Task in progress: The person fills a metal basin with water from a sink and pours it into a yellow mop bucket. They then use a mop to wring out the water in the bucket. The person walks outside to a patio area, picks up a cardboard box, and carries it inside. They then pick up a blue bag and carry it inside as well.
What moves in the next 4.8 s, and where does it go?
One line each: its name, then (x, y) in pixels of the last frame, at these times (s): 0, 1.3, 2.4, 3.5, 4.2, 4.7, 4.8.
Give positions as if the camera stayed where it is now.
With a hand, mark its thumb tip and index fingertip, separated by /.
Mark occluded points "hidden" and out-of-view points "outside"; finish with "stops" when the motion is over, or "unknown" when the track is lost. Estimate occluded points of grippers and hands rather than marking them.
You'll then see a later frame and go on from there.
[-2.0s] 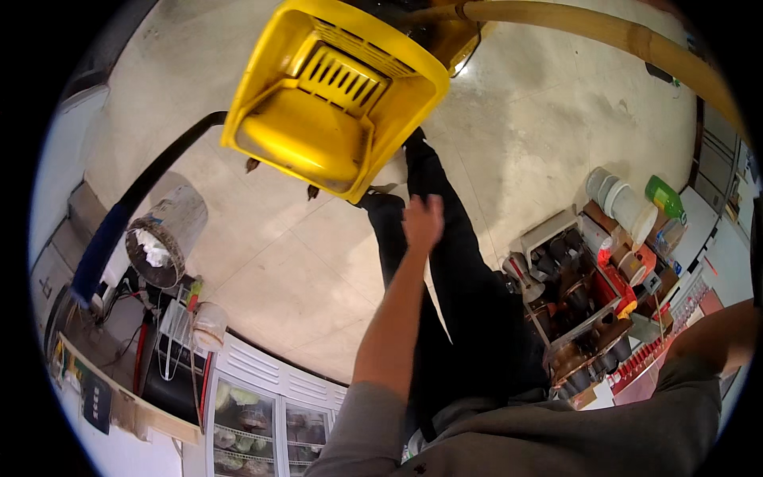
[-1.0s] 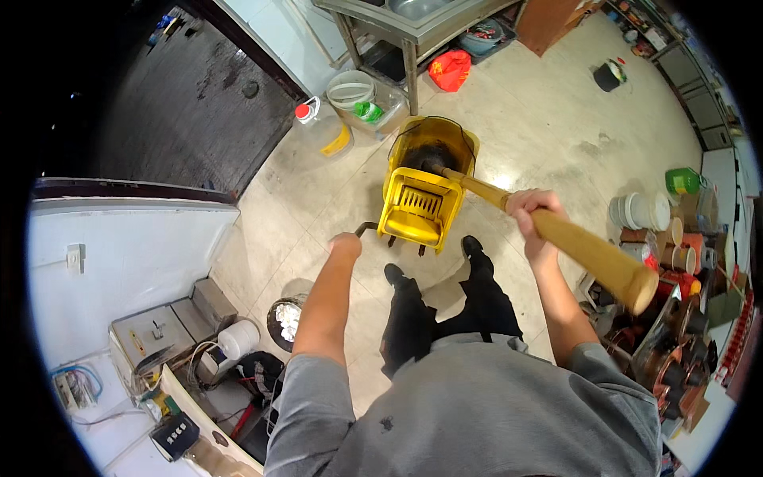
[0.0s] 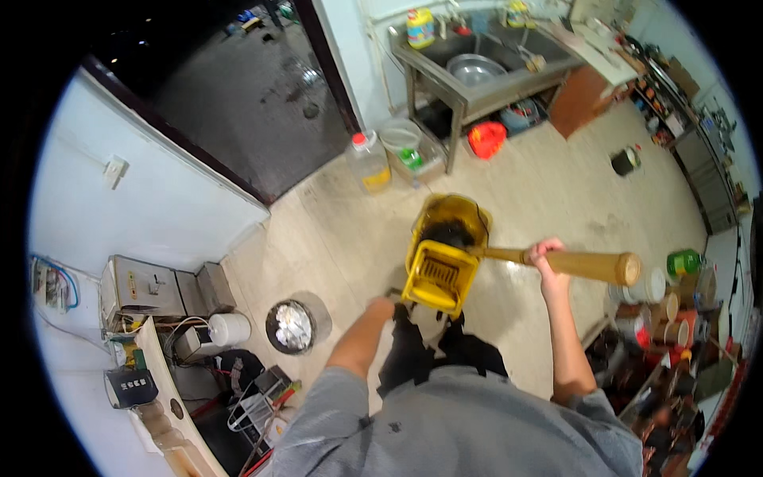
yellow mop bucket with wringer: (445, 254) (453, 321) (457, 320) (457, 320) (463, 335) (446, 388) (444, 400)
mop with bamboo handle: (525, 256) (515, 419) (596, 317) (573, 227) (560, 231) (535, 310) (529, 324)
left hand: (388, 312)/(386, 312) (390, 365)/(389, 356) (386, 402)/(380, 397) (567, 221)/(573, 223) (555, 218)/(555, 219) (531, 276)/(524, 286) (523, 294)/(517, 304)
right hand: (535, 253)/(541, 254) (532, 416)/(537, 413) (692, 277)/(696, 274) (637, 160)/(624, 155) (609, 169)/(598, 172) (592, 234)/(584, 235) (586, 251)/(579, 253)

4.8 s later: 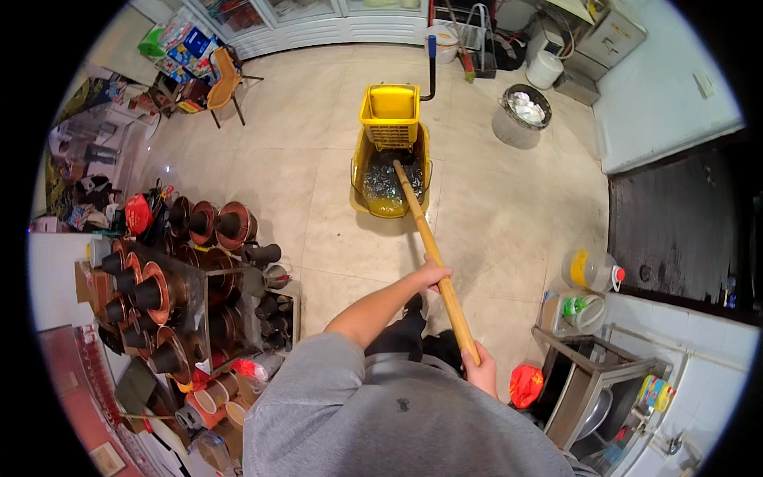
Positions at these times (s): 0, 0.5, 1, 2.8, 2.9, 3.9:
yellow mop bucket with wringer: (391, 150) (361, 99) (351, 63) (344, 40) stops
mop with bamboo handle: (430, 248) (410, 156) (379, 98) outside outside outside
left hand: (449, 273)/(437, 264) (427, 155)/(415, 154) (389, 93)/(382, 93) (315, 85)/(315, 93) (316, 80)/(315, 89) (387, 58)/(383, 71)
right hand: (466, 350)/(465, 344) (450, 189)/(446, 196) (378, 82)/(381, 89) outside outside outside

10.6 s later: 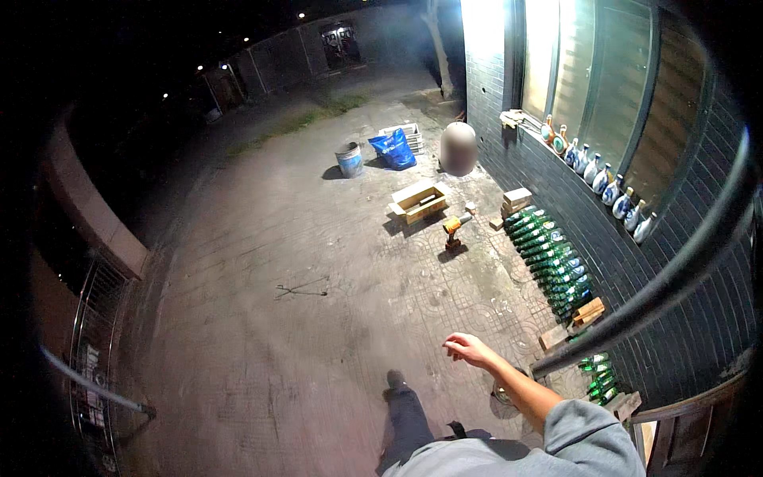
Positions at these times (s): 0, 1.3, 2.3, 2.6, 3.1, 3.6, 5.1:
cardboard box of charcoal sticks: (420, 202) (420, 202) (421, 198) (420, 195) (410, 169) (414, 193) outside
left hand: outside (373, 143)/(372, 147) (403, 184)/(398, 186) (406, 181)/(401, 182) (393, 147)/(394, 149) (406, 160)/(408, 163) outside
right hand: (449, 344)/(447, 347) (382, 132)/(377, 137) (419, 194)/(419, 201) (421, 191)/(419, 196) (405, 161)/(402, 166) (390, 173)/(389, 179) outside

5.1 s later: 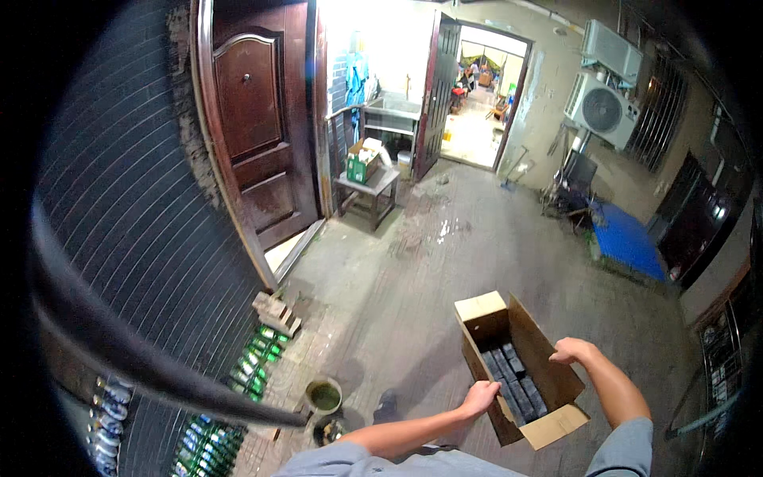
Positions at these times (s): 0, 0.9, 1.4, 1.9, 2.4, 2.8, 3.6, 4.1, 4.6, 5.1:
cardboard box of charcoal sticks: (519, 372) (474, 165) (447, 121) (418, 108) (392, 108) (373, 104) (346, 126) (340, 141) (332, 133) (332, 133)
left hand: (498, 382)/(496, 394) (464, 179)/(466, 186) (442, 133)/(443, 138) (413, 114)/(413, 118) (388, 109)/(386, 113) (370, 103)/(369, 106) (344, 131)/(344, 132) (339, 145)/(339, 146) (341, 126)/(339, 124) (344, 138)/(342, 138)
right hand: (553, 358)/(562, 356) (487, 168)/(490, 171) (459, 122)/(461, 125) (424, 103)/(425, 105) (397, 105)/(397, 107) (378, 101)/(378, 103) (354, 129)/(356, 130) (347, 142)/(349, 143) stops

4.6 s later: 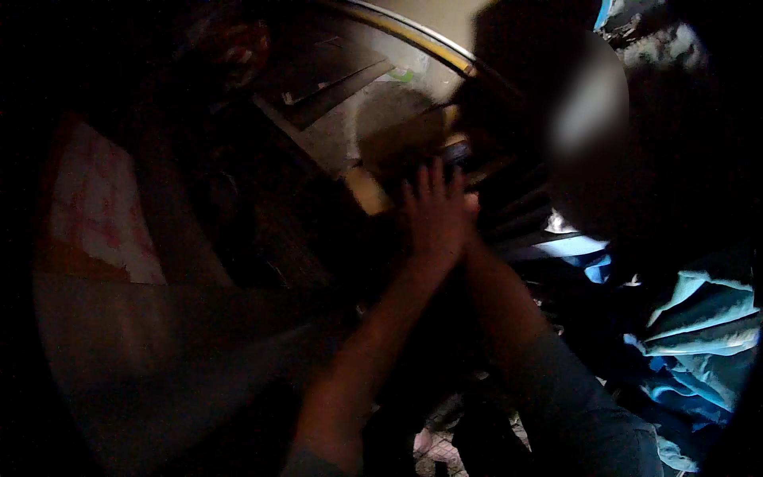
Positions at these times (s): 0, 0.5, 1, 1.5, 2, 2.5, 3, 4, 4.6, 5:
left hand: (461, 201)/(454, 170) (418, 387)/(408, 367) outside unknown
right hand: (453, 214)/(456, 217) (401, 383)/(404, 383) outside outside unknown

